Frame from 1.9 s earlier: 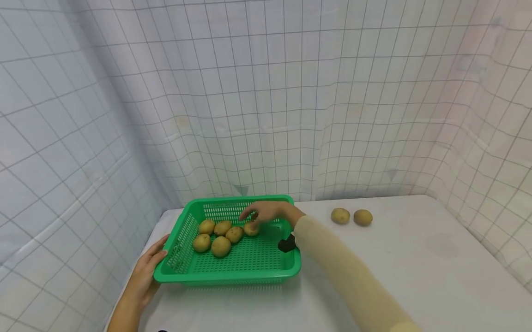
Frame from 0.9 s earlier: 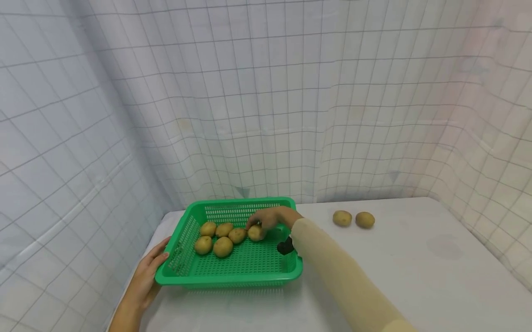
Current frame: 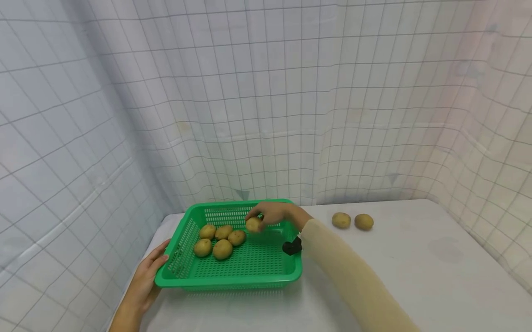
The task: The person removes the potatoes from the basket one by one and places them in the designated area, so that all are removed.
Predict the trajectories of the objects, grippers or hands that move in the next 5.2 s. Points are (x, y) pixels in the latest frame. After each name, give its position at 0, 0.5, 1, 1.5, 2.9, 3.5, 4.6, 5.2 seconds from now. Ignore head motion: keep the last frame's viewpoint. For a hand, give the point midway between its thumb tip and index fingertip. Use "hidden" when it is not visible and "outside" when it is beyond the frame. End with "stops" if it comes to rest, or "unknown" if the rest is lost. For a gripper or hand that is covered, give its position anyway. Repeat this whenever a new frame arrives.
round yellow potato: (254, 224) (258, 220) (262, 219) (270, 214) (306, 205) (325, 207) (363, 210) (380, 214)
right hand: (243, 225) (246, 221) (250, 219) (258, 214) (294, 205) (313, 205) (351, 208) (369, 213)

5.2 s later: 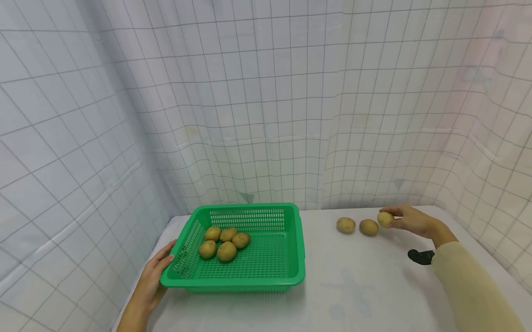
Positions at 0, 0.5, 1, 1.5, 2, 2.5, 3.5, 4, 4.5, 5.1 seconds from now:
round yellow potato: (386, 219) (393, 226) stops
right hand: (374, 218) (381, 226) (381, 227) (381, 226) (383, 221) (379, 215) (347, 213) (332, 212) (318, 210) (306, 211)

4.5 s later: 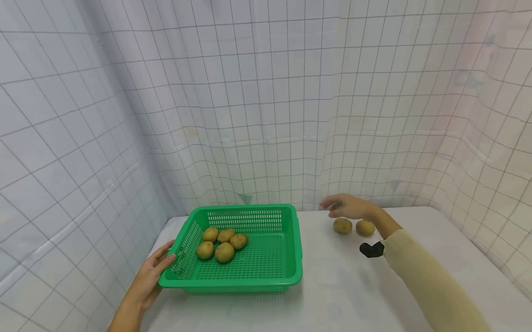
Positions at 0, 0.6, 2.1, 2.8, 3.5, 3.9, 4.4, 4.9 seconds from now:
right hand: (315, 210) (303, 211) (254, 218) (236, 229) (231, 236) (230, 240) (230, 243) (232, 237)

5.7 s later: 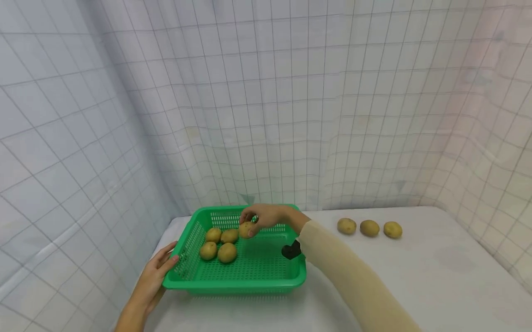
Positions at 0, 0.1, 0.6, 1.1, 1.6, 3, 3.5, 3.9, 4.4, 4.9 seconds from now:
oblong brownish potato: (248, 230) (249, 228) (257, 224) (261, 222) (274, 221) (303, 213) (316, 214) (326, 215) (338, 217) (353, 219)
right hand: (235, 231) (237, 229) (244, 223) (249, 221) (261, 219) (291, 211) (304, 212) (314, 212) (327, 214) (343, 216)

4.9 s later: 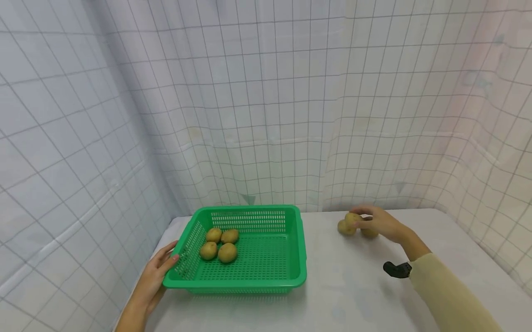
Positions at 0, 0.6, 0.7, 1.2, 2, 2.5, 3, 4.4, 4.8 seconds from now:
oblong brownish potato: (353, 220) (376, 221) (380, 222) (398, 223) (417, 231) stops
right hand: (343, 217) (367, 218) (370, 218) (387, 220) (404, 228) (404, 232) (404, 230) (378, 219) (366, 220)

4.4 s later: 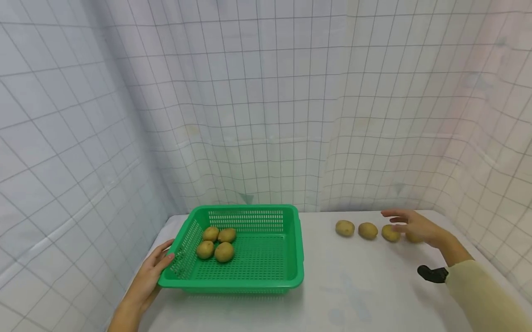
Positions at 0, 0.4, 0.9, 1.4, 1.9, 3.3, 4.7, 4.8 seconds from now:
right hand: (377, 220) (364, 221) (349, 223) (334, 225) (319, 221) (287, 217) (249, 220) (247, 220)

